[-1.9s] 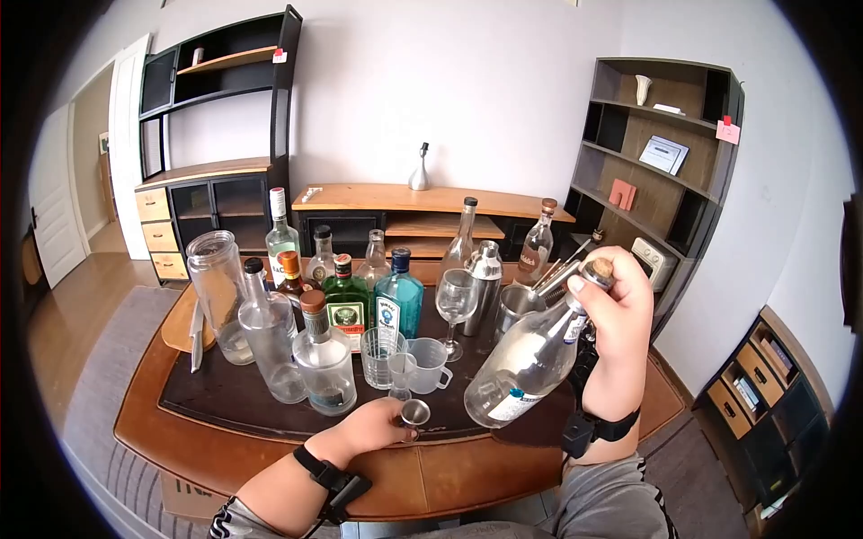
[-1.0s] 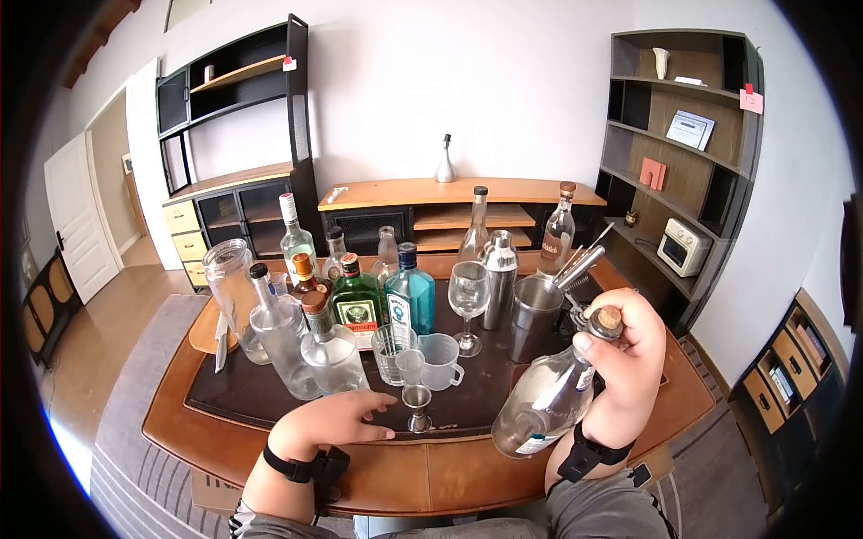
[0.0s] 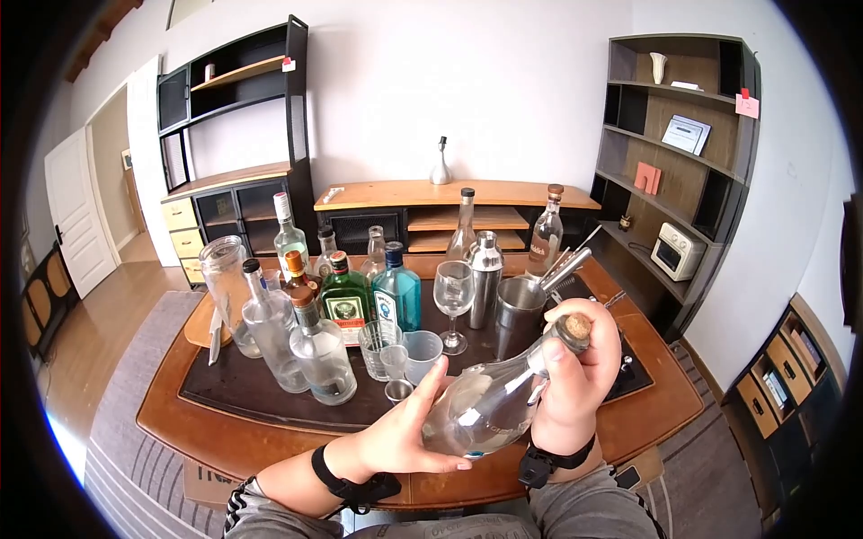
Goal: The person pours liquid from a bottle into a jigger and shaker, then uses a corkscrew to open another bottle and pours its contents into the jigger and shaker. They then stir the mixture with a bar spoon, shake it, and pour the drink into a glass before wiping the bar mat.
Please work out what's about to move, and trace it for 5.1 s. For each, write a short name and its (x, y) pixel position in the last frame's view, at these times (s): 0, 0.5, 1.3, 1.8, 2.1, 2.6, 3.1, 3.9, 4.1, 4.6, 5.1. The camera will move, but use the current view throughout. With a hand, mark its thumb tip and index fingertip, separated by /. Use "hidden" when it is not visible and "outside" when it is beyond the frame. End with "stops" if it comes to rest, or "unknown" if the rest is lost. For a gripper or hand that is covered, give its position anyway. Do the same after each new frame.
clear Martell glass bottle: (492, 402) (471, 389) (333, 382) (322, 387) (322, 387) (326, 392) (327, 391) stops
small brown cork: (577, 326) (555, 331) hidden hidden hidden hidden hidden hidden hidden hidden hidden
left hand: (463, 469)/(441, 357) (451, 440)/(435, 373) (307, 417)/(304, 378) (287, 417)/(312, 383) (286, 413)/(315, 386) (288, 411)/(323, 391) (289, 405)/(327, 391) stops
right hand: (539, 341)/(556, 311) (535, 338)/(533, 318) (565, 297)/(555, 289) (572, 297)/(565, 288) stops

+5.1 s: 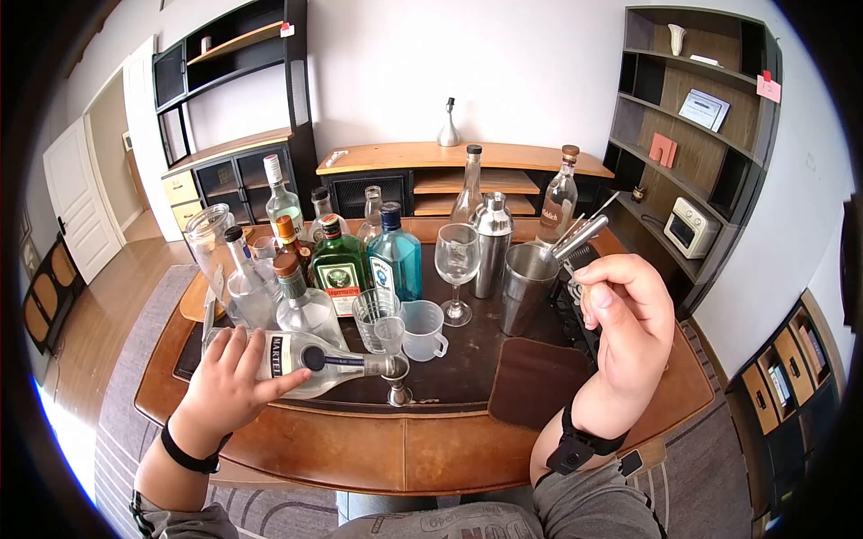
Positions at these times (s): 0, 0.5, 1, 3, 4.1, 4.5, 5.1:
clear Martell glass bottle: (313, 365) (311, 363) (312, 364) (316, 365) (323, 335) (433, 369) (446, 395)
small brown cork: hidden hidden hidden hidden hidden (594, 278) (503, 320)
left hand: (267, 379)/(312, 370) (268, 377)/(310, 366) (270, 378)/(312, 367) (270, 377)/(315, 369) (300, 390)/(282, 323) (419, 466)/(376, 334) (426, 467)/(407, 364)
right hand: (597, 290)/(583, 276) (596, 291)/(585, 277) (596, 289)/(583, 278) (594, 294)/(586, 281) (579, 292)/(574, 277) (583, 285)/(585, 261) (504, 328)/(504, 314)

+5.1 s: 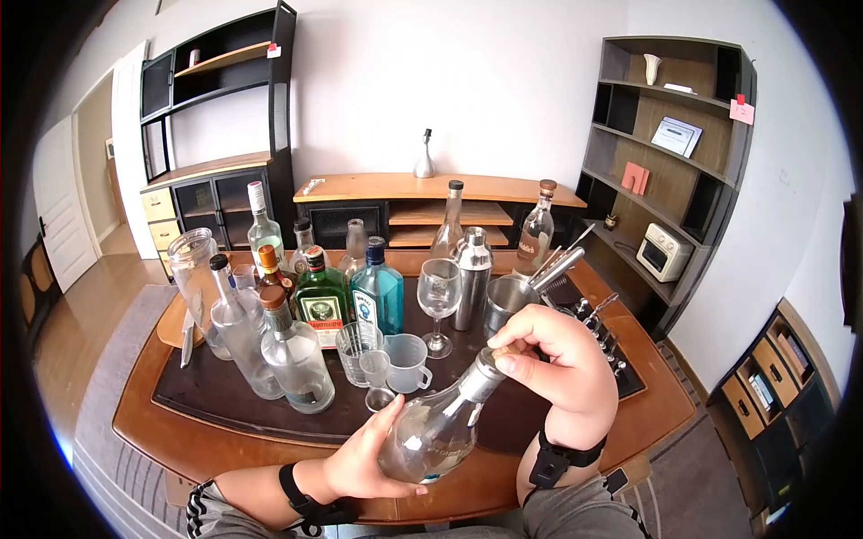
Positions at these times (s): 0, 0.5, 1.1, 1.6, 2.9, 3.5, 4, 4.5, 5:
clear Martell glass bottle: (437, 426) (418, 413) (432, 422) (429, 428) (414, 419) (421, 425) (364, 428) (367, 461) (399, 464)
small brown cork: (498, 354) (456, 327) (492, 359) (490, 369) (451, 354) (476, 361) (448, 384) (455, 415) hidden
left hand: (420, 496)/(398, 398) (416, 485)/(376, 384) (418, 481)/(391, 396) (419, 482)/(390, 399) (411, 488)/(368, 387) (411, 487)/(370, 395) (349, 481)/(304, 422) (345, 500)/(322, 454) (373, 505)/(368, 453)
right hand: (500, 362)/(498, 349) (454, 336)/(449, 309) (494, 361)/(484, 345) (495, 385)/(484, 367) (446, 392)/(423, 331) (472, 404)/(482, 345) (481, 439)/(488, 387) (465, 469)/(469, 430) (477, 456)/(485, 431)

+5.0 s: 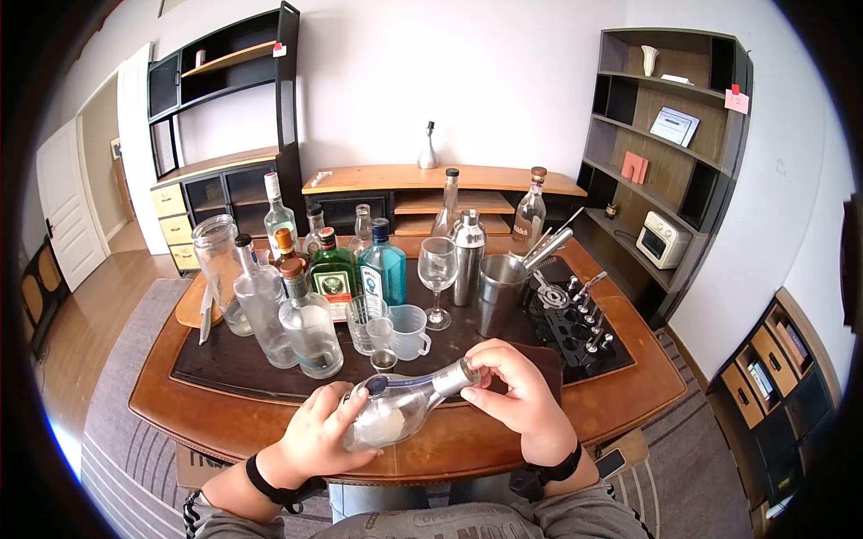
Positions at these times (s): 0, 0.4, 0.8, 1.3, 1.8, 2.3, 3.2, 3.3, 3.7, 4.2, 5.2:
clear Martell glass bottle: (396, 407) (400, 405) (396, 404) (408, 406) (414, 403) (410, 397) (423, 422) (426, 427) (433, 459) (469, 371) (385, 133)
left hand: (373, 450)/(369, 390) (378, 449)/(371, 384) (376, 447)/(367, 383) (388, 457)/(377, 385) (404, 457)/(378, 376) (404, 457)/(374, 363) (400, 465)/(393, 380) (398, 466)/(397, 384) (399, 470)/(411, 403) (368, 430)/(377, 362) (159, 326)/(157, 275)
right hand: (462, 395)/(468, 370) (467, 388)/(474, 365) (482, 383)/(490, 355) (427, 423)/(424, 388) (430, 416)/(424, 372) (536, 357)/(536, 329) (533, 384)/(531, 357) (516, 405)/(509, 370) (447, 486)/(416, 432) (503, 312)/(500, 318) (427, 43)/(431, 55)

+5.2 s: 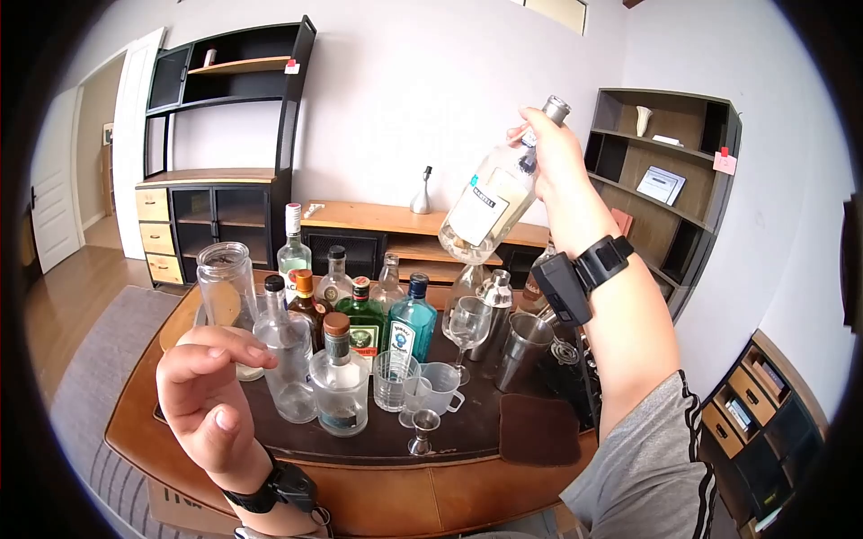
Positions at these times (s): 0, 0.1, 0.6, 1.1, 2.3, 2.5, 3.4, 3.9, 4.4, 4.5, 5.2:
clear Martell glass bottle: (492, 199) (477, 193) (441, 213) (436, 241) (435, 281) (435, 286) (436, 298) stops
steel jigger: (423, 433) (423, 433) (423, 433) (423, 433) (423, 433) (423, 433) (423, 433) (423, 433) (421, 427) (420, 428) (472, 391)
left hand: (232, 428)/(219, 348) (220, 421)/(208, 342) (210, 392)/(202, 334) (242, 396)/(233, 343) (267, 396)/(263, 356) (267, 392)/(262, 351) (263, 387)/(266, 345) (376, 402)/(375, 367) (405, 386)/(409, 361) (409, 386)/(412, 362) (450, 412)/(457, 374)
right hand: (524, 108)/(519, 120) (502, 108)/(501, 118) (444, 152)/(454, 162) (434, 186)/(446, 194) (417, 263)/(434, 271) (414, 270)/(435, 277) (502, 270)/(503, 264) (458, 416)/(454, 388) (426, 436)/(425, 406) (424, 436)/(423, 409) (476, 400)/(479, 362)

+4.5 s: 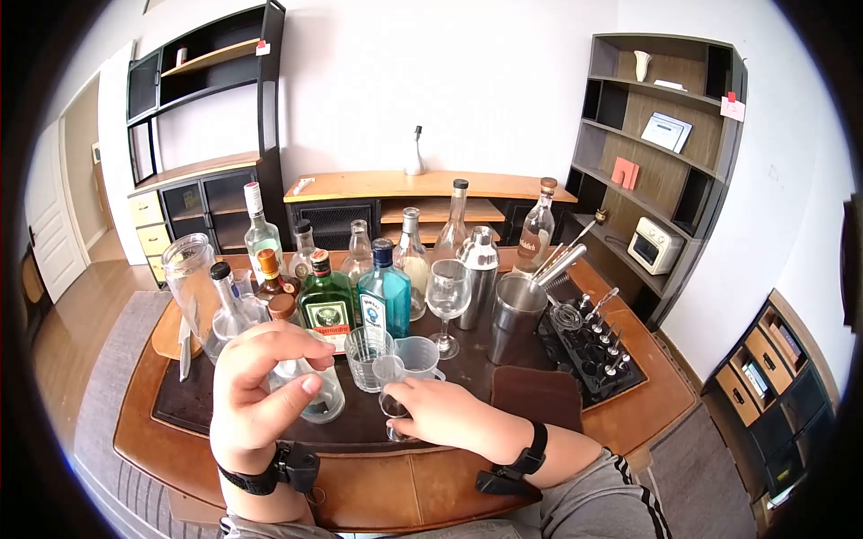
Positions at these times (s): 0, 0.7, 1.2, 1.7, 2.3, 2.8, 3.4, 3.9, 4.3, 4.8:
steel jigger: (394, 414) (436, 376) (447, 375) (410, 354) (392, 343) (377, 339) (410, 374) (442, 389) (454, 409) (462, 416)
open steel shaker tin: (516, 318) (516, 318) (516, 318) (516, 318) (509, 314) (536, 281) (502, 402) (469, 416) (470, 423) (471, 429)
left hand: (319, 386)/(322, 355) (404, 405)/(412, 359) (444, 401)/(447, 379) (423, 378)/(417, 366) (403, 370)/(398, 356) (390, 367)/(385, 348) (408, 401)/(402, 373) (416, 392)/(431, 369) (429, 402)/(447, 392) (441, 406)/(457, 403)
right hand: (393, 425)/(392, 393) (433, 390)/(434, 345) (447, 394)/(448, 338) (532, 306)/(544, 273) (509, 309)/(530, 289) (516, 319)/(562, 275) (492, 450)/(532, 390) (470, 458)/(492, 395) (465, 463)/(480, 395) (466, 468)/(479, 394)

